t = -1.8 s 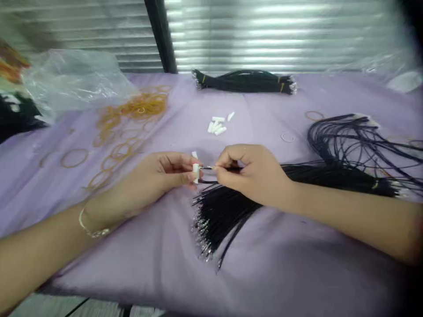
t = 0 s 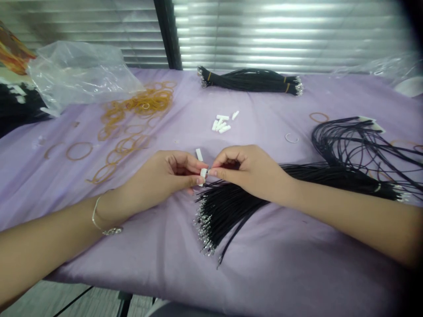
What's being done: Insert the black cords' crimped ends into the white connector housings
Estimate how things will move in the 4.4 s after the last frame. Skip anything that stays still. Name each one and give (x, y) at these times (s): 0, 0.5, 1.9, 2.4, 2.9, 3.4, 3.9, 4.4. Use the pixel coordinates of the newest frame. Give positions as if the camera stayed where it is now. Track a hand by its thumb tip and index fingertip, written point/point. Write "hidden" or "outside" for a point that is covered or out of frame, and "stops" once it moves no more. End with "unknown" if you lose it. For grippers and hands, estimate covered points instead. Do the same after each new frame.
white connector housing: (203, 175) (203, 177) (204, 179) (203, 168) (202, 165) (205, 162) (203, 160) (196, 165)
black cords with crimped ends: (231, 166) (232, 171) (213, 174) (215, 162) (218, 162) (222, 159) (213, 157) (212, 163)
left hand: (209, 182)/(209, 174) (210, 183)/(210, 174) (211, 184)/(211, 177) (208, 169)/(207, 162) (204, 173)/(209, 156) (210, 162)/(205, 164) (211, 161)/(209, 156) (204, 164)/(204, 158)
right hand: (211, 172)/(214, 175) (211, 177)/(216, 167) (214, 173)/(214, 179) (223, 179)/(217, 176) (236, 165)/(236, 171) (215, 191)/(209, 191) (228, 183)/(224, 186) (223, 167)/(223, 177)

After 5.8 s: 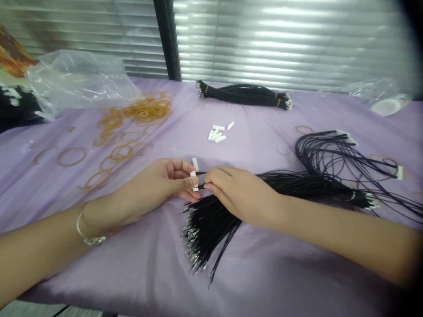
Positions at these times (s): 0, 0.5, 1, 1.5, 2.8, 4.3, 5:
left hand: (205, 186)/(198, 178) (201, 179)/(196, 176) (199, 180)/(196, 177) (202, 183)/(198, 180) (199, 178)/(197, 174) (203, 179)/(199, 176) (199, 178)/(197, 171)
right hand: (210, 186)/(208, 189) (210, 187)/(205, 183) (213, 191)/(213, 190) (211, 188)/(214, 189) (216, 188)/(217, 193) (208, 190)/(210, 184) (205, 204)/(202, 205)

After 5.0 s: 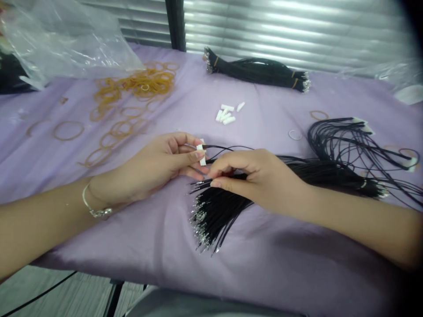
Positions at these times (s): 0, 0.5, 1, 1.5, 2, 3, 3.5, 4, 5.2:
white connector housing: (201, 155) (202, 156) (206, 159) (207, 160) (206, 165) (202, 166) (204, 168) (206, 171) (206, 171)
black cords with crimped ends: (218, 153) (219, 154) (221, 158) (221, 157) (218, 163) (215, 163) (216, 163) (218, 165) (232, 164)
left hand: (207, 157)/(206, 150) (209, 157)/(207, 153) (213, 162)/(213, 163) (215, 162)/(213, 162) (214, 167)/(214, 167) (211, 168)/(213, 170) (210, 171)/(212, 169) (213, 174)/(212, 173) (215, 176)/(213, 174)
right hand: (215, 184)/(211, 185) (217, 177)/(217, 180) (227, 155)/(229, 162) (225, 156)/(227, 163) (221, 157)/(222, 165) (224, 154)/(224, 159) (223, 156)/(223, 158) (219, 162)/(218, 163) (220, 162)/(223, 172)

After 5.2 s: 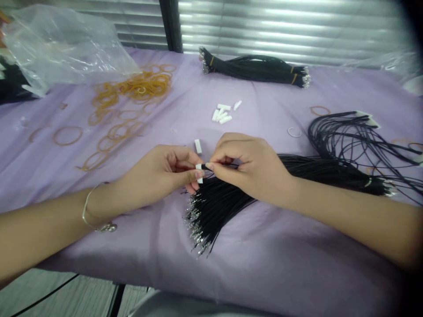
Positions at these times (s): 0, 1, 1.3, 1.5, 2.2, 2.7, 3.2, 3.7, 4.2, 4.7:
white connector housing: (199, 173) (316, 136) (367, 120) (406, 107) (328, 97) stops
white connector housing: (198, 146) (198, 146) (198, 146) (198, 146) (196, 168) (191, 161) (187, 155) (196, 163) (199, 164) (199, 171)
black cords with crimped ends: (225, 166) hidden hidden hidden (313, 122) stops
black cord with crimped ends: hidden hidden hidden hidden (223, 181) (227, 175) (227, 170) (224, 163) (230, 161) (233, 162)
left hand: (209, 178)/(207, 176) (218, 217)/(233, 186) (217, 209)/(231, 183) (196, 151)/(213, 140) (203, 175)/(204, 168) (189, 168)/(200, 164) (191, 160)/(199, 152) (203, 162)/(207, 155) (205, 168)/(207, 155) (207, 178)/(207, 163)

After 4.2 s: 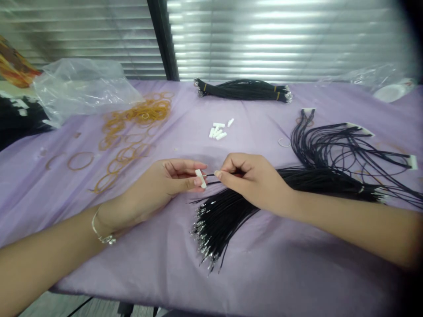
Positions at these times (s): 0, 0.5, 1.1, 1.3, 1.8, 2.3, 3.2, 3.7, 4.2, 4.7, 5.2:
black cord with crimped ends: (228, 173) (230, 175) (232, 187) (232, 187) (228, 181) (226, 184) (224, 188) (229, 175) (228, 182) (210, 173) (214, 174)
left hand: (206, 182)/(207, 170) (208, 191)/(208, 177) (208, 192)/(204, 183) (208, 193)/(206, 185) (207, 192)/(203, 186) (207, 194)/(205, 187) (210, 194)/(208, 187) (207, 184)/(204, 176) (209, 191)/(203, 183) (203, 176)/(198, 169) (206, 184)/(204, 177)
right hand: (218, 176)/(227, 183) (218, 179)/(222, 182) (219, 188)/(221, 193) (220, 189)/(222, 194) (219, 186)/(217, 188) (216, 188)/(219, 190) (212, 190)/(212, 193) (217, 179)/(218, 184) (213, 187)/(217, 193) (216, 203)/(218, 205) (222, 191)/(217, 194)

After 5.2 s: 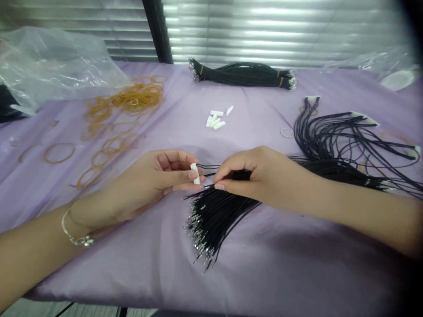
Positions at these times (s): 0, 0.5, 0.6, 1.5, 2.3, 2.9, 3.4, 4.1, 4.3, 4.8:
black cord with crimped ends: (211, 166) (211, 167) (211, 167) (208, 169) (208, 172) (206, 174) (207, 173) (207, 164) (209, 165) (208, 168)
black cord with crimped ends: (215, 185) (214, 182) (214, 183) (211, 180) (210, 184) (208, 186) (208, 185) (209, 176) (214, 172) (210, 176)
left hand: (203, 178)/(201, 171) (200, 174)/(201, 170) (200, 175)/(201, 170) (204, 176)/(202, 170) (205, 179)/(201, 171) (206, 180)/(200, 173) (205, 179)/(204, 171) (200, 170)/(200, 164) (203, 174)/(201, 167) (203, 174)/(202, 166)
right hand: (220, 186)/(215, 189) (224, 184)/(219, 190) (223, 184)/(219, 190) (217, 181)/(213, 185) (218, 184)/(218, 190) (212, 184)/(212, 192) (212, 184)/(212, 193) (218, 184)/(215, 185) (222, 171)/(223, 174) (214, 179)/(215, 182)

